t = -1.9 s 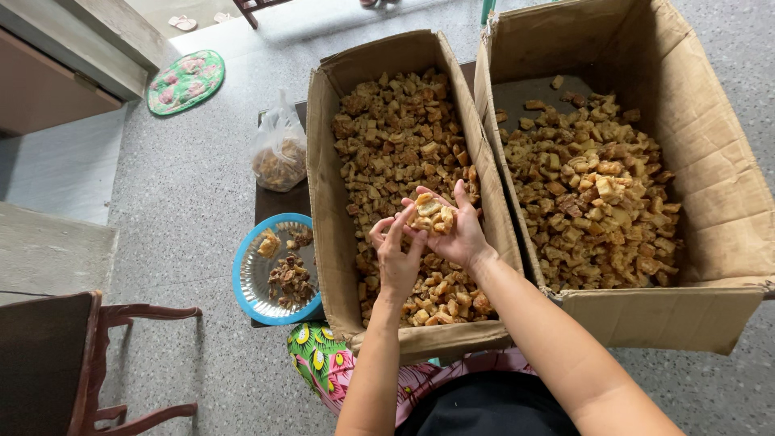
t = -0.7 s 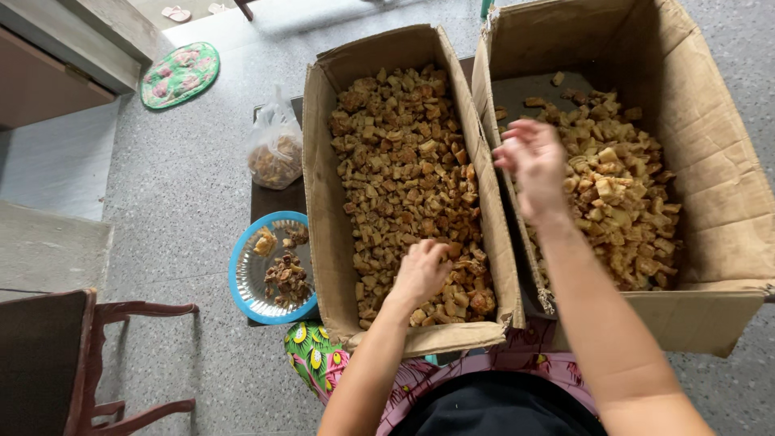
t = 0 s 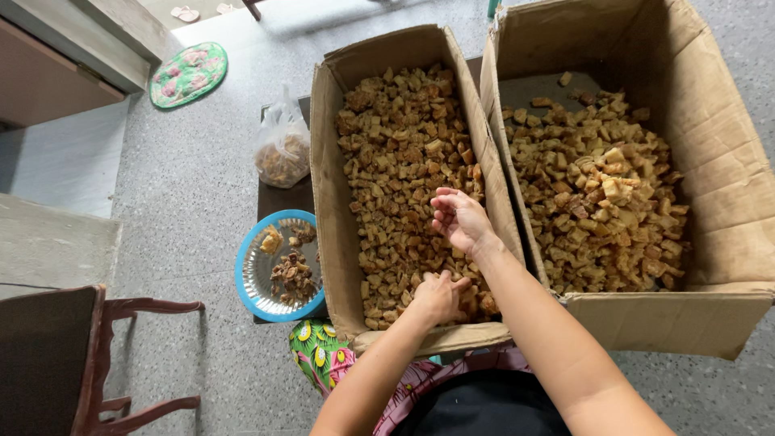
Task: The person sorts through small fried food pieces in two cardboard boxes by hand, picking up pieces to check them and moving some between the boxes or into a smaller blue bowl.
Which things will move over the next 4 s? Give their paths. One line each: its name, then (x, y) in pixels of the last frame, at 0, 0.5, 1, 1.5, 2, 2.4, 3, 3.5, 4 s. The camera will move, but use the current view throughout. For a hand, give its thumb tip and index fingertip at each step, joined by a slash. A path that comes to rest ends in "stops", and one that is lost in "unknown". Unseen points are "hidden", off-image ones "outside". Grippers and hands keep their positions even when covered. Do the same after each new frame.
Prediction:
handful of fried food pieces: hidden (430, 215) (440, 208) (437, 205) (439, 207) (443, 203) (445, 212) (591, 128) hidden
left hand: (460, 311)/(468, 278) (417, 186)/(439, 191) (403, 183)/(441, 174) (407, 217)/(401, 206) (426, 226)/(411, 207) (424, 225)/(416, 208) (405, 217)/(392, 204) (439, 249)/(442, 236) (502, 314)/(500, 291)
right hand: (444, 198)/(442, 190) (458, 182)/(431, 192) (457, 184)/(430, 185) (447, 186)/(429, 179) (456, 183)/(430, 179) (460, 182)/(437, 174) (444, 188)/(431, 186) (594, 103)/(596, 97) (544, 141)/(568, 116)

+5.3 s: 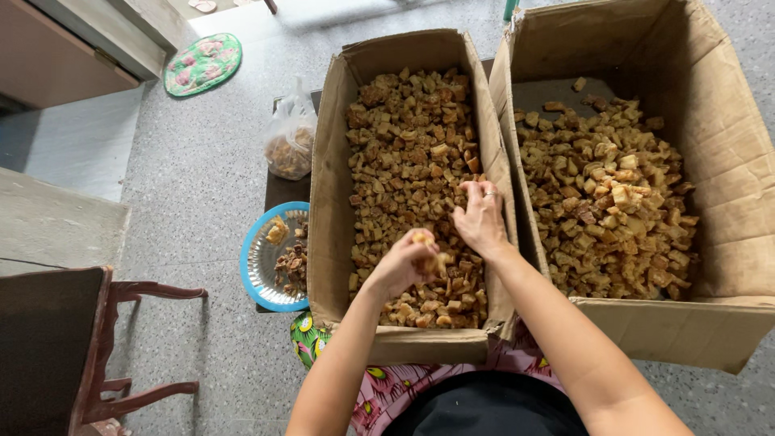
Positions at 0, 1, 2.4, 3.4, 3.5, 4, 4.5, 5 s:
handful of fried food pieces: (430, 256) (439, 214) (436, 220) (442, 217) (445, 215) (435, 213) (437, 214) (436, 222)
left hand: (434, 253)/(434, 244) (421, 218)/(432, 188) (437, 222)/(425, 198) (414, 216)/(420, 202) (410, 216)/(413, 200) (421, 216)/(411, 199) (426, 220)/(419, 204) (407, 214)/(410, 196)
right hand: (463, 212)/(464, 189) (471, 182)/(446, 192) (449, 195)/(429, 205) (454, 191)/(440, 203) (459, 187)/(445, 196) (433, 206)/(430, 204) (434, 210)/(432, 206) (439, 206)/(427, 208)

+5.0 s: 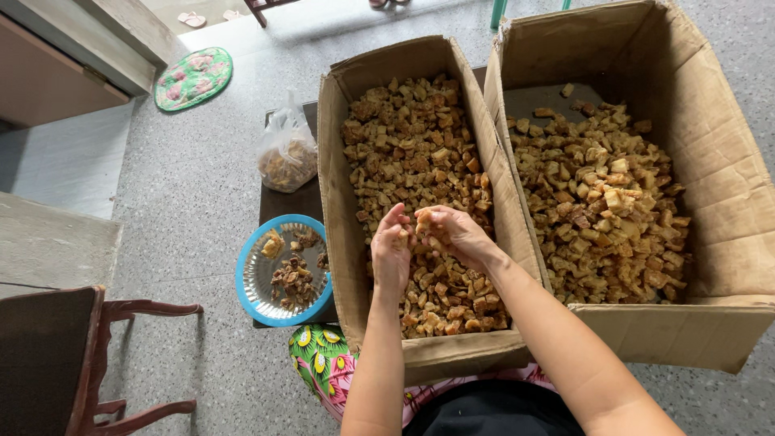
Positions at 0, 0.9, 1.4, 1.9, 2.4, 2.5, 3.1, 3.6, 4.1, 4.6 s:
handful of fried food pieces: (429, 229) (444, 222) (448, 217) (448, 222) (442, 233) (442, 233) (442, 229) (451, 223) (622, 159) hidden
left hand: (400, 222)/(402, 203) (398, 223)/(404, 213) (400, 218)/(396, 192) (408, 225)/(395, 200) (430, 227)/(425, 210) (430, 226)/(424, 210) (392, 219)/(396, 209) (406, 216)/(400, 199) (441, 270)/(424, 244) (447, 289)/(435, 254)
right hand: (431, 213)/(419, 215) (447, 200)/(436, 205) (460, 190)/(440, 199) (455, 193)/(443, 202) (435, 212)/(428, 215) (436, 212)/(428, 215) (447, 210)/(432, 205) (461, 190)/(440, 196) (629, 121)/(645, 108) (473, 175)/(481, 157)

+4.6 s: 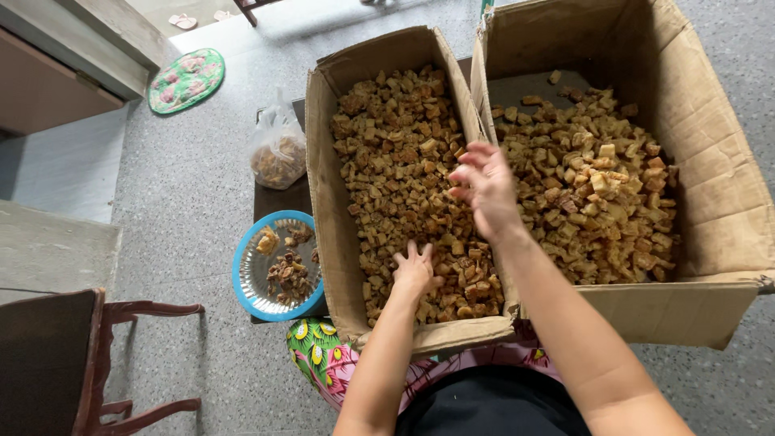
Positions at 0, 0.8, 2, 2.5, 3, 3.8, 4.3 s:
handful of fried food pieces: hidden (429, 212) (442, 208) (444, 207) (442, 216) (441, 214) (451, 204)
left hand: (443, 281)/(430, 247) (409, 193)/(430, 189) (398, 203)/(397, 196) (421, 219)/(416, 199) (435, 227)/(422, 198) (416, 222)/(417, 219) (411, 220)/(415, 215)
right hand: (463, 166)/(470, 148) (455, 180)/(427, 192) (481, 169)/(429, 176) (479, 170)/(433, 179) (470, 176)/(423, 188) (466, 179)/(433, 189) (459, 172)/(445, 179)

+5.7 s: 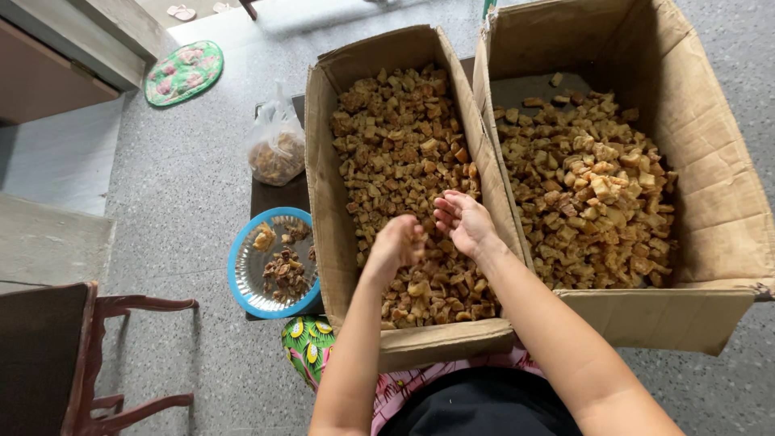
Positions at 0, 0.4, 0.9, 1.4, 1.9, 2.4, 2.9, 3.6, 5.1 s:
handful of fried food pieces: (412, 242) (425, 217) (439, 209) (465, 216) (465, 215) (477, 196) (472, 198) (447, 215) (433, 222)
left hand: (413, 213)/(420, 218) (380, 197)/(419, 185) (367, 196)/(375, 191) (400, 181)/(396, 174) (454, 177)/(433, 142) (447, 259)/(439, 221) (395, 258)/(416, 207) (424, 229)/(461, 202) (425, 201)/(419, 203)
right hand: (448, 193)/(443, 192) (451, 184)/(423, 195) (453, 181)/(431, 180) (476, 191)/(460, 199) (473, 193)/(467, 197) (490, 171)/(481, 174) (484, 174)/(474, 176) (469, 179)/(430, 188) (432, 202)/(422, 199)

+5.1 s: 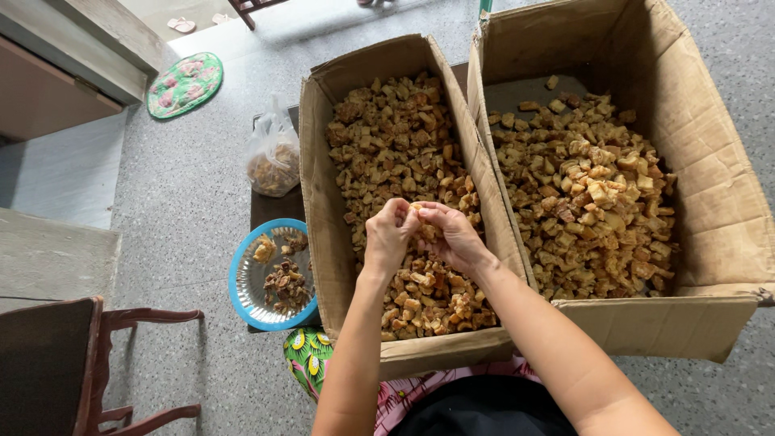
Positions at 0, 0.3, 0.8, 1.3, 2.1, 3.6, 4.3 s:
handful of fried food pieces: (425, 230) (428, 230) (427, 229) (435, 210) (459, 206) (449, 210) (445, 207)
left hand: (415, 209)/(410, 211) (423, 205)/(413, 202) (416, 212)/(413, 199) (404, 204)/(406, 196) (420, 288)/(431, 257) (411, 188)/(420, 170) (382, 219)/(378, 207)
right hand: (423, 210)/(413, 207) (429, 208)/(418, 204) (428, 207)/(416, 209) (457, 194)/(433, 187) (478, 177)/(457, 176) (470, 183)/(435, 182) (460, 183)/(438, 181)

